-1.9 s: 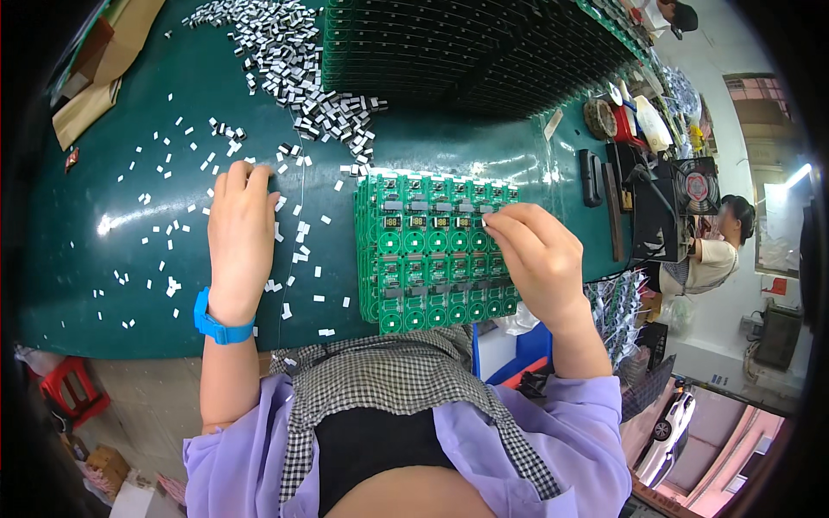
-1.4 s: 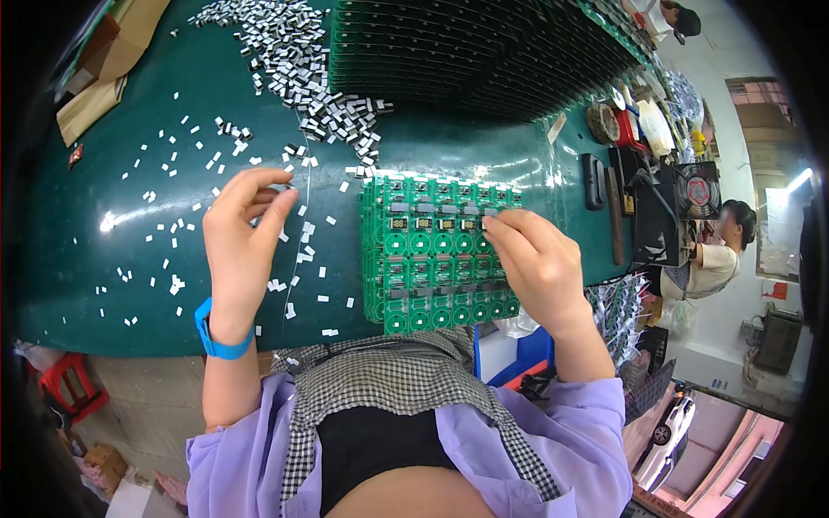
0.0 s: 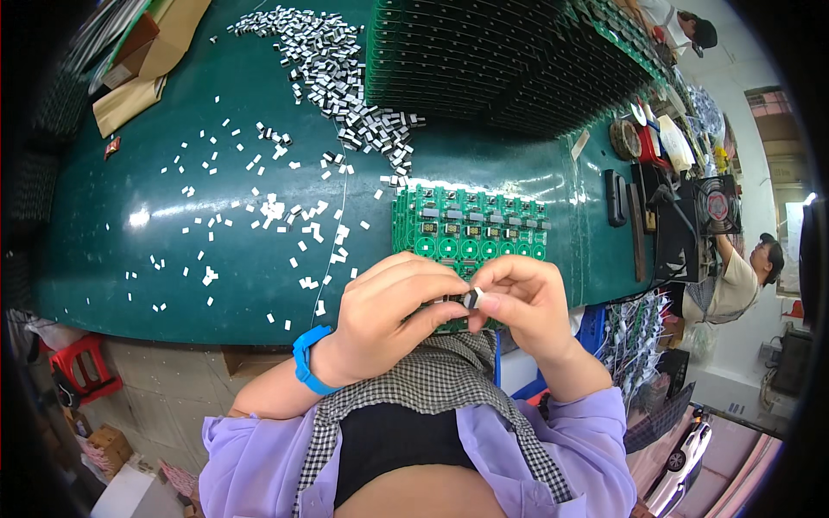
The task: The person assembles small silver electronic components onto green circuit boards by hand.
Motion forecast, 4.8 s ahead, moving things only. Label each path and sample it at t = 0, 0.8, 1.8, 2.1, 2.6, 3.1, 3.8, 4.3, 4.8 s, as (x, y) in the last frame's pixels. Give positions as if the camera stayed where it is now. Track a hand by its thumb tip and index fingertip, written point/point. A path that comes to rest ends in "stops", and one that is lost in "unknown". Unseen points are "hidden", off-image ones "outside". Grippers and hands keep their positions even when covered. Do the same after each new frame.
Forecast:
small black and white display component: (473, 299) (476, 310) (478, 312) (480, 309) (536, 238) (529, 234) stops
left hand: (459, 310)/(457, 286) (461, 314)/(455, 303) (455, 320)/(463, 302) (452, 312)/(462, 294) (429, 285)/(438, 274) (399, 265)/(397, 253) (409, 270)/(423, 255) stops
right hand: (479, 299)/(469, 287) (468, 318)/(477, 295) (478, 318)/(487, 302) (479, 317)/(487, 295) (545, 245)/(548, 233) (548, 250)/(538, 233) stops

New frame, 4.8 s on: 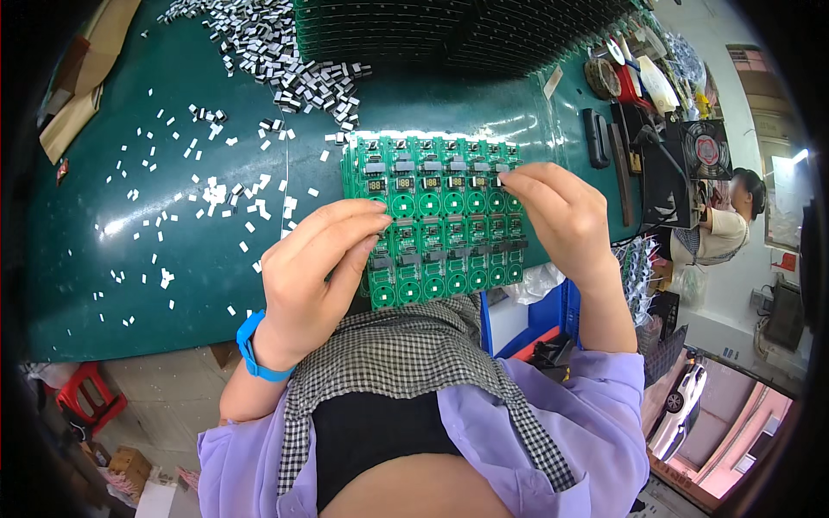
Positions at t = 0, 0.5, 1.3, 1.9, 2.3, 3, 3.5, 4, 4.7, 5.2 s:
small black and white display component: hidden hidden (390, 252) (447, 293) (441, 294) (451, 295) (453, 300) (465, 293) (463, 310) (463, 304)
left hand: (368, 235)/(379, 217) (367, 232)/(379, 214) (377, 253)/(375, 228) (431, 299)/(437, 270) (427, 294)/(425, 284) (427, 292)/(431, 285) (431, 297)/(436, 282) (437, 293)/(441, 274) (442, 301)/(439, 294) (437, 304)/(446, 288)
right hand: (526, 198)/(512, 178) (529, 193)/(513, 177) (526, 205)/(536, 181) (447, 296)/(453, 276) (437, 305)/(435, 274) (448, 291)/(461, 277) (455, 285)/(459, 281) (452, 289)/(467, 271) (450, 306)/(458, 288) (453, 301)/(466, 291)

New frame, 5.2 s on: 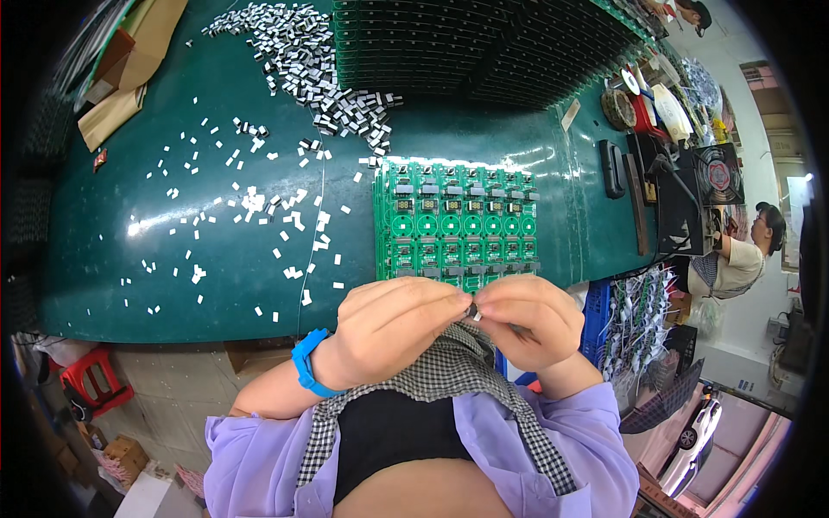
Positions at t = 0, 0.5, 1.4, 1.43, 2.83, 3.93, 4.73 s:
small black and white display component: (474, 312) (545, 206) (529, 209) stops
small black and white display component: hidden hidden hidden hidden (272, 200) (415, 328) (421, 319)
left hand: (452, 316)/(461, 299) (448, 316)/(465, 282) (443, 322)/(467, 281) (443, 322)/(467, 281) (272, 202)/(272, 186) (397, 329)/(393, 325) (402, 321)/(398, 312)
right hand: (467, 314)/(479, 304) (554, 213)/(558, 200) (549, 225)/(537, 212) (548, 224)/(538, 211) (548, 270)/(555, 258) (411, 332)/(415, 314) (428, 319)/(430, 303)

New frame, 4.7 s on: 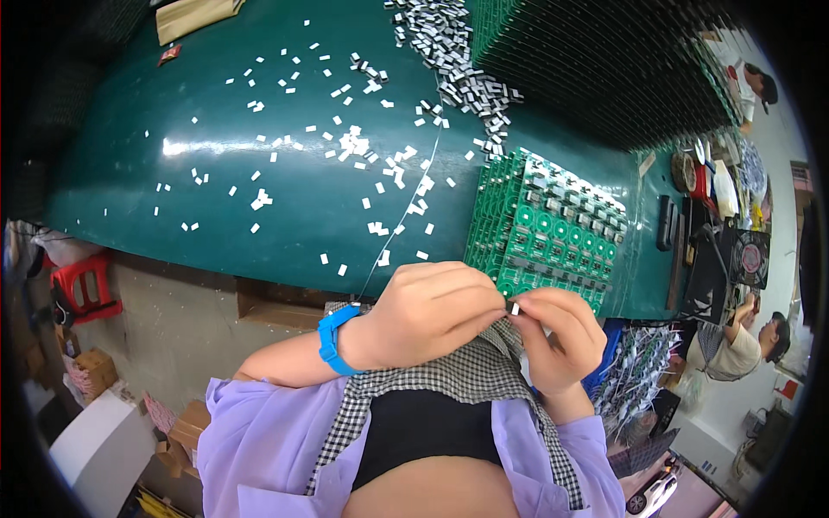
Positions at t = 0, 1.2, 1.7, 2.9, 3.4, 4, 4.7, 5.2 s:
small black and white display component: (513, 308) (512, 274) stops
small black and white display component: hidden (418, 179) (488, 284) (517, 324) (512, 337) (514, 338) (541, 301) (530, 278)
left hand: (488, 306)/(492, 296) (407, 192)/(423, 173) (472, 290)/(489, 235) (493, 326)/(502, 314) (491, 334)/(499, 326) (492, 335)/(500, 326) (466, 289)/(483, 280) (381, 198)/(403, 164)
right hand: (510, 310)/(525, 295) (519, 283)/(522, 270) (512, 301)/(525, 278) (499, 332)/(519, 309) (496, 342)/(510, 325) (499, 340)/(515, 324) (528, 306)/(540, 296) (537, 289)/(541, 276)

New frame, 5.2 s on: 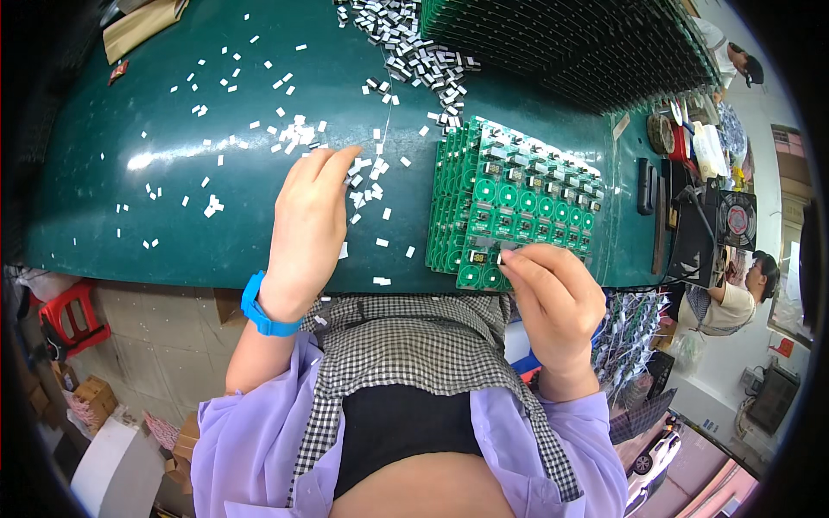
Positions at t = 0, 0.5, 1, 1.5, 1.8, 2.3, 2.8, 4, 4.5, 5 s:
small black and white display component: hidden (425, 248) (484, 305) (493, 312) (491, 322) (496, 318) (536, 265) (520, 261) stops
small black and white display component: hidden hidden hidden hidden hidden hidden hidden (406, 210) (440, 247) (492, 307)
left hand: (337, 187)/(355, 149) (402, 249)/(412, 205) (470, 312)/(476, 282) (472, 314)/(477, 300) (473, 315)/(476, 306) (473, 318)/(482, 303) (352, 187)/(360, 162) (396, 219)/(407, 199) (424, 255)/(435, 231) (467, 308)/(482, 287)
right hand: (511, 268)/(513, 255) (497, 291)/(512, 259) (481, 312)/(490, 302) (480, 317)/(495, 294) (472, 324)/(490, 302) (484, 323)/(503, 310) (537, 271)/(545, 257) (526, 267)/(530, 258) (528, 273)/(530, 259) (499, 302)/(512, 287)

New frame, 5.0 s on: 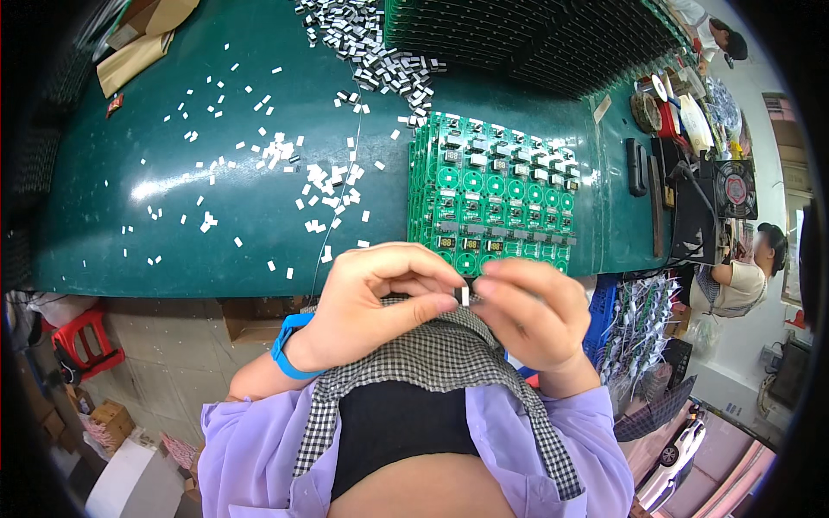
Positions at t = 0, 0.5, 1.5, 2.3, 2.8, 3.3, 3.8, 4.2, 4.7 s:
small black and white display component: (464, 295) (476, 311) (478, 324) (482, 321) (526, 252) (514, 247) stops
small black and white display component: hidden hidden hidden hidden hidden hidden (470, 301) (482, 313) (481, 325)
left hand: (443, 300)/(456, 277) (455, 314)/(459, 298) (452, 321)/(456, 310) (457, 321)/(473, 307) (342, 199)/(363, 167) (337, 192)/(342, 177) (458, 307)/(467, 290) (463, 320)/(466, 305) (463, 324)/(463, 311)
right hand: (478, 292)/(483, 273) (462, 322)/(477, 298) (462, 335)/(475, 308) (474, 322)/(485, 309) (532, 260)/(539, 246) (523, 258)/(524, 244) (460, 323)/(474, 300) (466, 324)/(484, 299) (467, 330)/(473, 306)

